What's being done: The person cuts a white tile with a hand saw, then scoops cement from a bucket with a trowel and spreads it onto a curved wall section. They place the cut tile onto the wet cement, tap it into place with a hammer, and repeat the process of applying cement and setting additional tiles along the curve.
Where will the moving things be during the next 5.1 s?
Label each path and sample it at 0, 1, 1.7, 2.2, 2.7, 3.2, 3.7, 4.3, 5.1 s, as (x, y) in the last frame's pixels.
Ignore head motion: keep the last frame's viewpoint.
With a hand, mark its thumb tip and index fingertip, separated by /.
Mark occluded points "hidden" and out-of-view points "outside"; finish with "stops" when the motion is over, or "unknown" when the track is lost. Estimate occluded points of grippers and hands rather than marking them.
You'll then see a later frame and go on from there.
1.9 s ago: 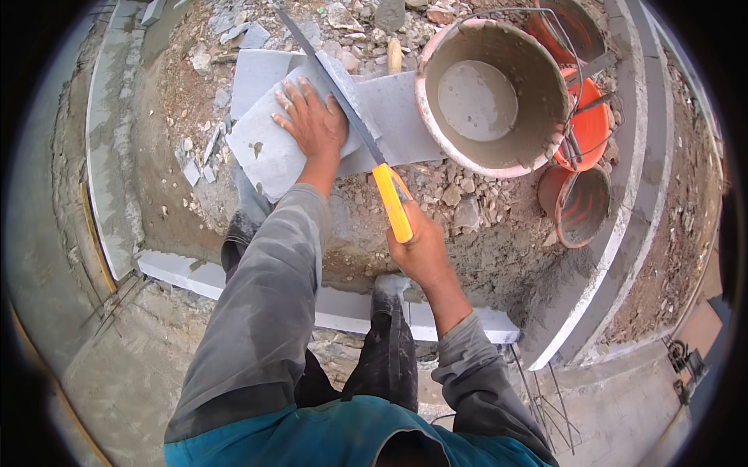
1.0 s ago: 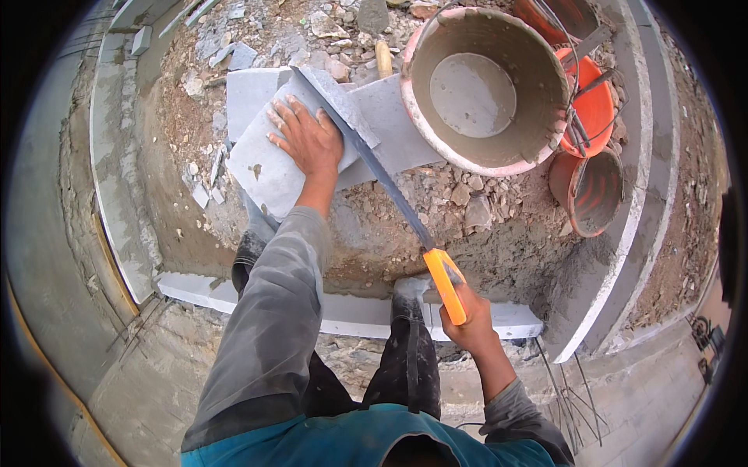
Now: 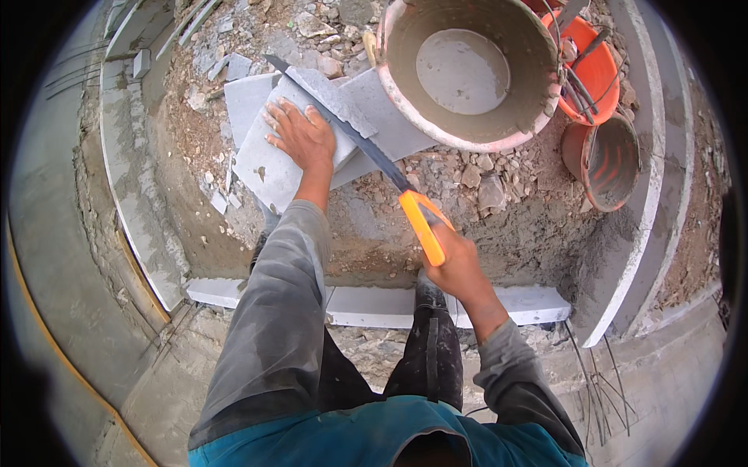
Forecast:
hand saw with yellow handle: (376, 155) (344, 130) (361, 132) (389, 159) (377, 149) (389, 149) (362, 122) (371, 121) (416, 164)
white concrete block: (294, 142) (294, 142) (294, 142) (294, 142) (294, 142) (294, 142) (294, 142) (297, 139) (316, 158)
right hand: (427, 248)/(426, 234) (402, 211)/(405, 202) (422, 212)/(423, 204) (432, 222)/(433, 212) (441, 228)/(446, 221) (450, 216)/(452, 209) (422, 199)/(426, 191) (427, 196)/(425, 186) (452, 255)/(454, 251)

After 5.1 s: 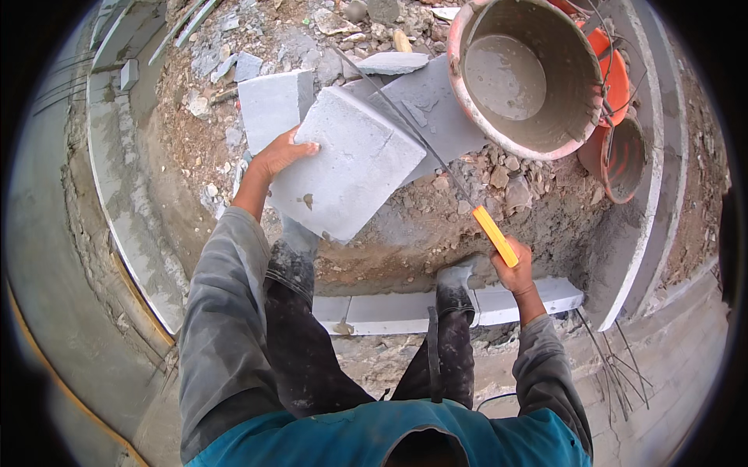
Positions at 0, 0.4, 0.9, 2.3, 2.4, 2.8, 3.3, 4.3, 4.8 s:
hand saw with yellow handle: (444, 167) (416, 115) (427, 133) (299, 36) stops
white concrete block: (344, 163) (343, 166) (355, 182) (345, 162) (344, 159) (421, 234) (564, 182) stops
left hand: (318, 144)/(313, 128) (309, 158)/(306, 139) (337, 223)/(298, 155) (331, 213)/(288, 157) (325, 213)/(284, 152) (376, 266)/(367, 196) (533, 184)/(561, 142) (569, 320)/(579, 276) (594, 262)/(593, 232)
right hand: (493, 256)/(495, 252) (467, 202)/(467, 195) (484, 226)/(485, 222) (391, 148)/(396, 126) (437, 214)/(442, 198) (487, 333)/(492, 325) (482, 375)/(485, 369) (533, 353)/(534, 346) (557, 324)/(560, 311)

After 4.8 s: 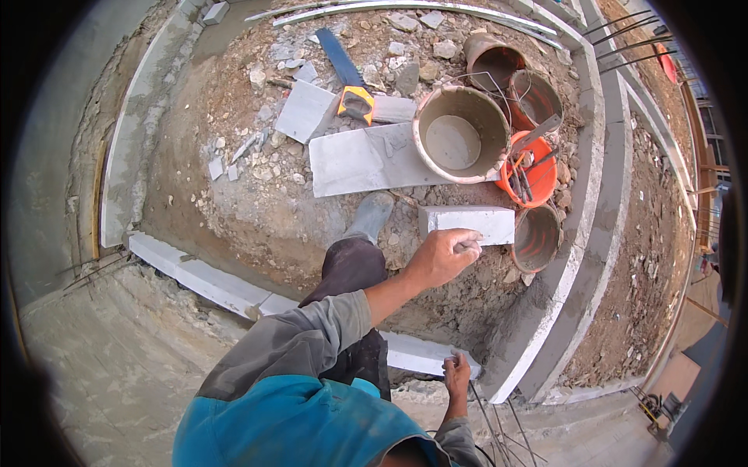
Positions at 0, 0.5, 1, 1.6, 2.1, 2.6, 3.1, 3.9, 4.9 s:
trowel with wooden handle: (406, 82) (406, 82) (403, 68) (491, 174) (456, 394) (426, 412) (427, 431) (489, 403) (477, 391)
pale pink mortar bucket: (460, 134) (460, 134) (460, 134) (460, 134) (443, 122) (463, 162) (533, 313) (556, 337) (563, 316)
left hand: (471, 252)/(475, 237) (397, 97)/(401, 94) (405, 84)/(403, 84) (449, 193)/(456, 191) (416, 102)/(412, 97) (440, 140)/(443, 113) (547, 323)/(560, 296) (568, 350)/(571, 340) (570, 329)/(579, 326)
right hand: (446, 358)/(451, 350) (426, 347)/(428, 342) (419, 338)/(419, 333) (436, 237)/(452, 217) (422, 403)/(429, 405) (393, 415)/(399, 419) (402, 422)/(397, 420) (484, 384)/(485, 376) (476, 373)/(479, 364)

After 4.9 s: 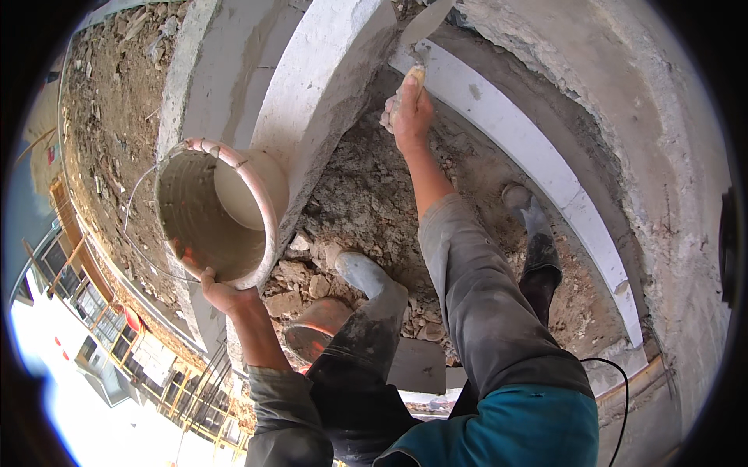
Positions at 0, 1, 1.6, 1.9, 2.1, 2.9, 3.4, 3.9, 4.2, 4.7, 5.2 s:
trowel with wooden handle: (418, 40) (403, 53) (384, 67) (392, 68) (391, 67) (434, 60) (381, 137) (225, 109) (307, 155) (313, 200) (406, 140)
pale pink mortar bucket: (220, 214) (222, 217) (224, 218) (223, 217) (224, 217) (231, 208) (256, 180) (246, 177) (254, 176) (259, 177) (250, 182)
left hand: (212, 266)/(189, 246) (212, 267)/(193, 249) (214, 270)/(188, 254) (215, 270)/(194, 251) (215, 268)/(194, 250) (219, 267)/(215, 253) (218, 250)/(231, 249) (212, 241)/(239, 255) (216, 237)/(241, 249) (221, 257)/(243, 257) (203, 271)/(223, 258)
right hand: (411, 74)/(398, 91) (389, 95)/(379, 115) (386, 109)/(375, 129) (386, 111)/(377, 131) (388, 110)/(378, 131) (449, 116)/(459, 89) (457, 199)/(443, 160) (249, 37)/(213, 53) (342, 101)/(310, 96) (365, 216)/(348, 184) (438, 197)/(440, 160)

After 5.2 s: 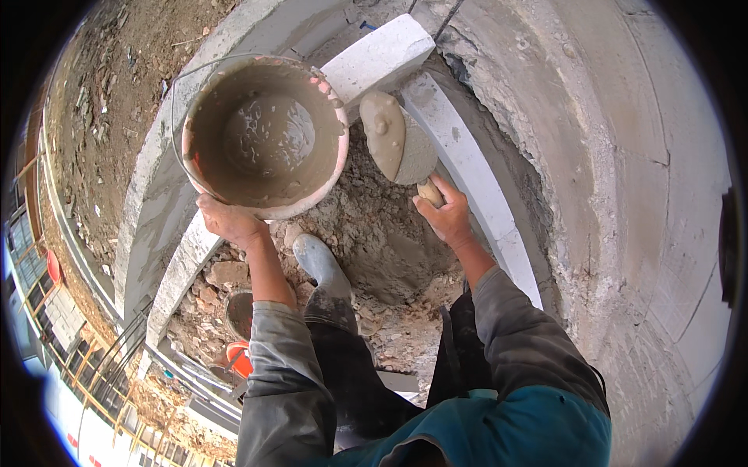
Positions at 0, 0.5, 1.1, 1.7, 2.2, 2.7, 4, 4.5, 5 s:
trowel with wooden handle: (404, 149) (408, 90) (400, 87) (399, 86) (411, 95) (311, 169) (400, 87) (396, 82) (405, 91)
pale pink mortar bucket: (265, 138) (258, 141) (266, 139) (263, 142) (263, 139) (266, 143) (259, 143) (258, 145) (251, 149)
left hand: (200, 197)/(222, 193) (187, 205)/(196, 190) (190, 203)/(202, 188) (193, 207)/(204, 195) (194, 206)/(206, 191) (222, 194)/(244, 200) (189, 210)/(198, 197) (191, 214)/(204, 200) (193, 215)/(199, 205)
right hand: (415, 197)/(423, 172) (393, 127)/(412, 115) (380, 133)/(407, 111) (388, 125)/(407, 107) (400, 142)/(413, 118) (374, 154)/(348, 137) (385, 125)/(400, 113) (377, 132)/(397, 109) (373, 134)/(393, 117)

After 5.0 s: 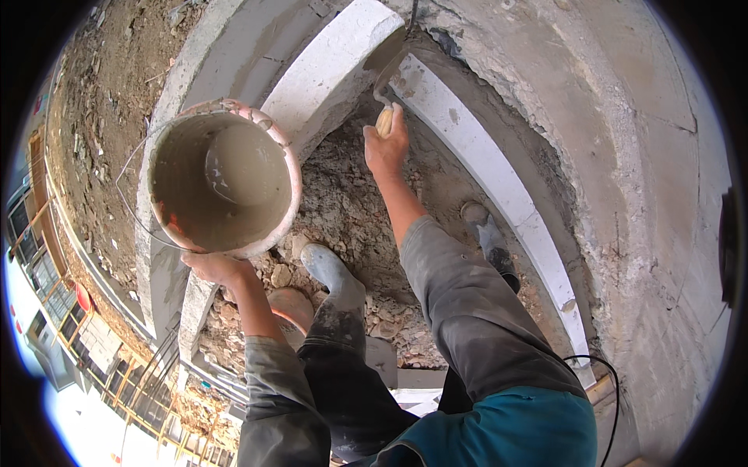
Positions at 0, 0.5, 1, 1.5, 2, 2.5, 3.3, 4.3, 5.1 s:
white concrete block: (381, 361) (381, 361) (381, 361) (381, 361) (381, 361) (381, 361) (348, 441) (490, 279) (496, 123)
trowel with wooden handle: (386, 79) (366, 90) (300, 159) (233, 179) stops
pale pink mortar bucket: (224, 180) (219, 191) (219, 187) (222, 187) (211, 206) stops
left hand: (188, 251)/(194, 237) (195, 253)/(200, 237) (195, 246)/(208, 229) (209, 230)/(232, 224) (268, 315)/(269, 311) (376, 364)/(352, 389) (376, 453)/(332, 460) (433, 357)/(439, 309) (447, 297)/(439, 281)
right hand: (359, 133)/(379, 109) (360, 127)/(372, 108) (332, 200)/(314, 153) (255, 168)/(226, 146) (456, 192)/(444, 133) (579, 180)/(563, 145) (445, 316)/(441, 261) (557, 310)/(529, 283) (493, 164)/(515, 96)

